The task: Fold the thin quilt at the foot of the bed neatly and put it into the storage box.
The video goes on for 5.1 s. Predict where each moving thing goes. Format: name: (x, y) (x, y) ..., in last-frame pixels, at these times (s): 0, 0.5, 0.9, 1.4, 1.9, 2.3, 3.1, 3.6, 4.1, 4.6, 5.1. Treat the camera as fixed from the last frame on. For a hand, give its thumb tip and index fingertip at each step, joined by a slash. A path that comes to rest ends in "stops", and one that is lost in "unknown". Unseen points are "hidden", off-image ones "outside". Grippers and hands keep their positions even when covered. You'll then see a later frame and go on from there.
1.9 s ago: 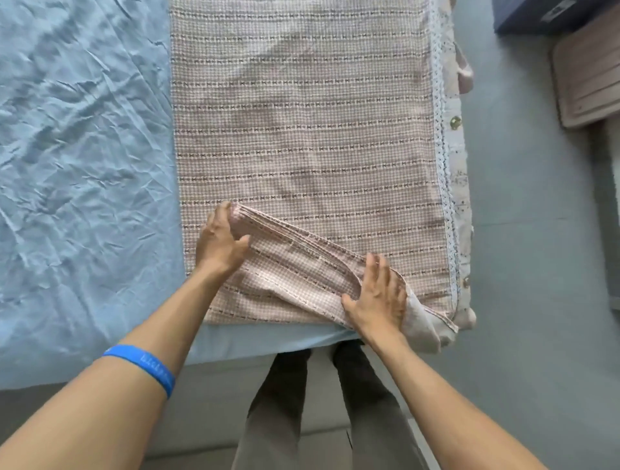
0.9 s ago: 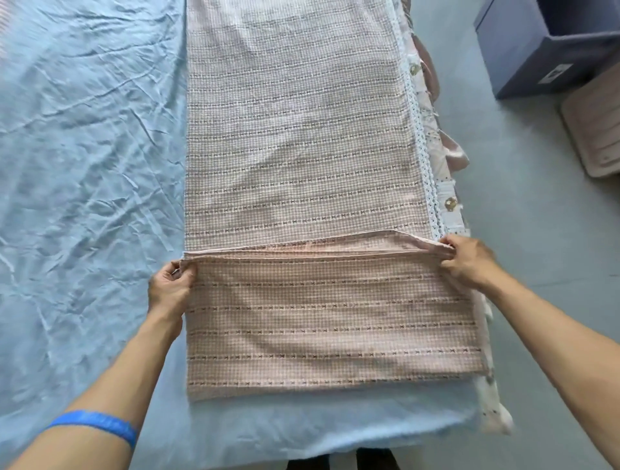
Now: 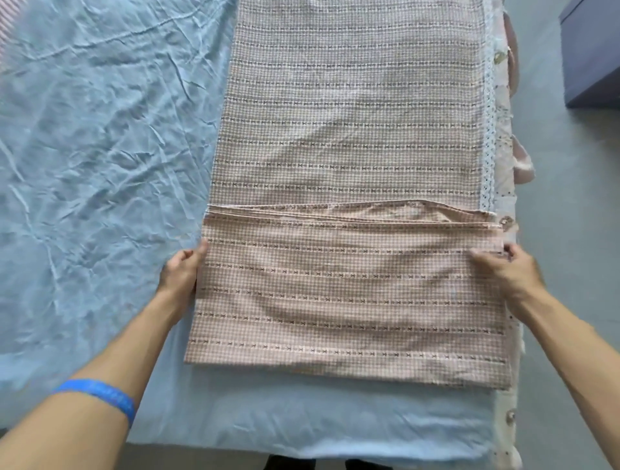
pink checked thin quilt: (354, 199) (352, 193) (353, 188) (365, 68) (361, 55) (360, 53) outside outside (380, 54) (378, 55) outside
left hand: (208, 244)/(208, 259) (217, 366)/(211, 341) (214, 367)/(229, 354) (161, 132)/(173, 132) (217, 64)/(219, 54) (292, 218)/(289, 192) (619, 211)/(539, 183) (480, 199)/(406, 204) (338, 187)/(314, 202) (315, 176)/(309, 175) outside
right hand: (467, 252)/(478, 245) (449, 365)/(468, 325) (473, 398)/(458, 360) (594, 176)/(569, 180) (519, 89)/(525, 64) (433, 224)/(438, 199) outside outside/(578, 137) (433, 183)/(430, 185) (401, 179)/(389, 176) outside

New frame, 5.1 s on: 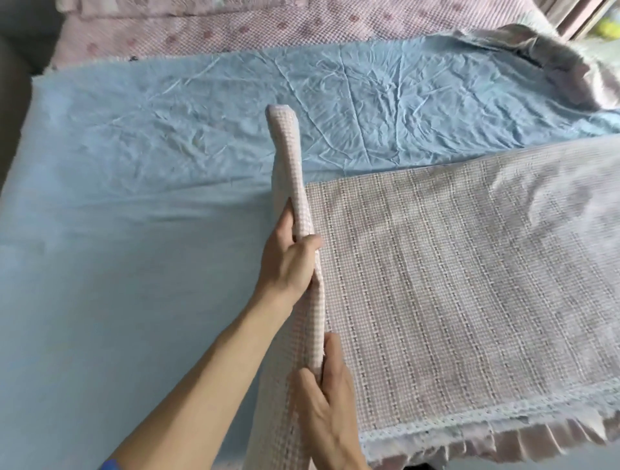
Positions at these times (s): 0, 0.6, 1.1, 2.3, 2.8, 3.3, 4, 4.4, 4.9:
pink checked thin quilt: (436, 300) (465, 291) (433, 265) (407, 263) (424, 291) (431, 293) (411, 285) (424, 287) (483, 273)
left hand: (328, 236)/(323, 201) (371, 304)/(355, 286) (347, 210)/(349, 193) (293, 189)/(289, 187) (332, 328)/(330, 350) (339, 393)/(322, 409) (311, 215)/(298, 193) (338, 325)/(326, 315) (473, 379)/(445, 319)
right hand: (317, 371)/(321, 362) (453, 330)/(459, 333) (427, 206)/(430, 206) (387, 178)/(387, 184) (428, 300)/(430, 301) (460, 328)/(476, 339) (396, 210)/(401, 191) (368, 323)/(362, 304) (345, 236)/(354, 217)

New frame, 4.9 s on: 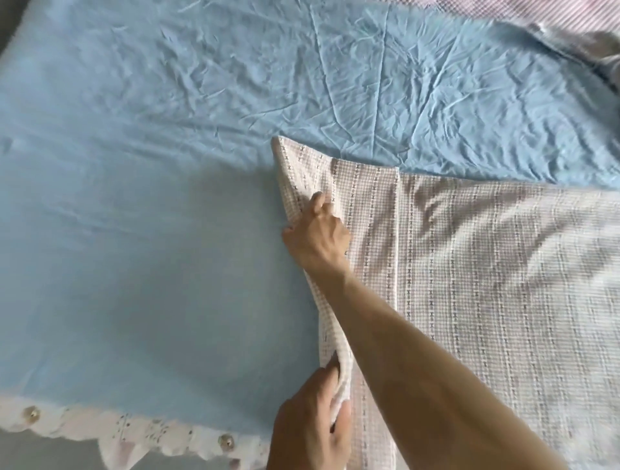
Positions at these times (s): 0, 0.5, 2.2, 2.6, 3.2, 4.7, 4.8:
pink checked thin quilt: (446, 310) (573, 333) outside outside outside outside outside
left hand: (365, 426)/(359, 353) outside/(541, 385) unknown
right hand: (299, 224)/(317, 205) (523, 234)/(516, 232) outside outside outside outside outside

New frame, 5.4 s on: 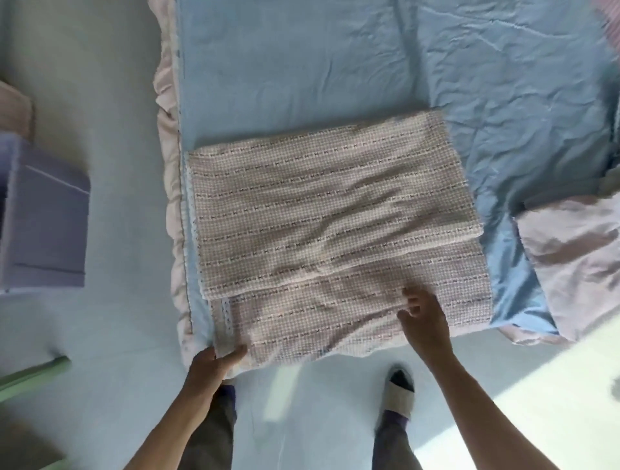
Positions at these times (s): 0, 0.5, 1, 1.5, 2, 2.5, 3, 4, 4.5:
pink checked thin quilt: (339, 237) (341, 244) (359, 260) (341, 227) (343, 190) (344, 184) (332, 173) (328, 170) (330, 167)
left hand: (254, 341)/(239, 334) (289, 398)/(270, 400) (235, 404)/(240, 390) (204, 184)/(204, 194) (202, 169)/(214, 168) (229, 123)/(235, 135) (255, 145)/(239, 125) (219, 163)/(188, 160) (221, 164)/(202, 154)
right hand: (401, 313)/(403, 293) (467, 343)/(477, 324) (543, 320)/(564, 316) (468, 153)/(467, 150) (460, 129)/(445, 128) (423, 81)/(415, 91) (382, 124)/(375, 111) (401, 105)/(423, 115) (409, 118)/(416, 117)

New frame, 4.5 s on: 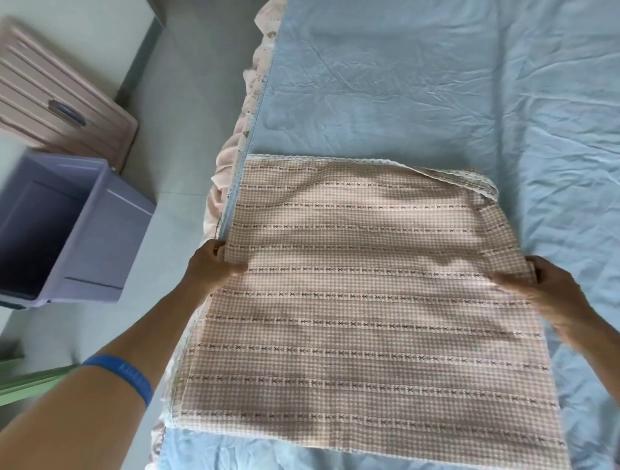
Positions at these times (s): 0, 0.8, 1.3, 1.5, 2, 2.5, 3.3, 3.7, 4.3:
pink checked thin quilt: (368, 305) (432, 113) (364, 301) (362, 304) (366, 300) (358, 291) (387, 296) (385, 296) (368, 293)
left hand: (249, 267)/(234, 249) (142, 142)/(153, 112) (209, 398)/(210, 389) (229, 363)/(218, 371) (306, 349)/(304, 325) (331, 299)/(324, 255) (373, 249)/(376, 254) (276, 277)/(288, 257) (233, 261)/(236, 248)
right hand: (487, 281)/(498, 273) outside (541, 382)/(533, 381) (521, 361)/(522, 365) (467, 346)/(460, 314) (498, 290)/(503, 282) (551, 236)/(548, 241) (532, 235)/(525, 243) (455, 276)/(457, 253)

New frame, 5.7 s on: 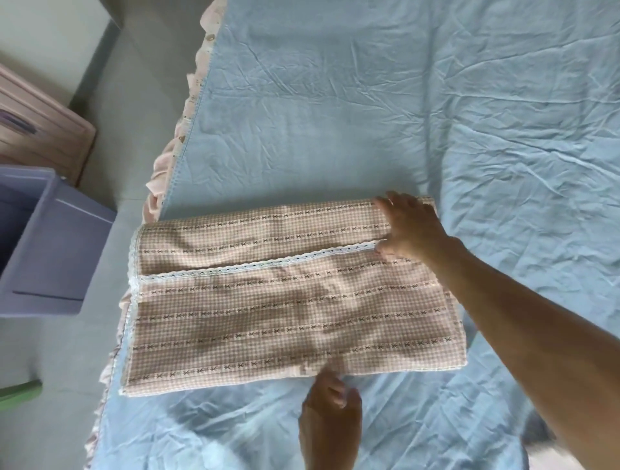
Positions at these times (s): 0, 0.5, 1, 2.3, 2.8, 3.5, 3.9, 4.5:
pink checked thin quilt: (295, 296) (307, 307) (299, 14) (307, 278) (315, 274) (309, 266) (301, 331) (299, 312)
left hand: (360, 387)/(351, 384) (340, 365)/(341, 361) outside (242, 406)/(227, 411) (258, 410)/(276, 388) (266, 386)/(287, 371) outside/(274, 458) (247, 332)/(239, 320)
right hand: (378, 249)/(376, 200) (408, 277)/(403, 256) outside (345, 403)/(361, 384) (347, 406)/(338, 378) (366, 411)/(353, 380) outside (353, 324)/(362, 300)

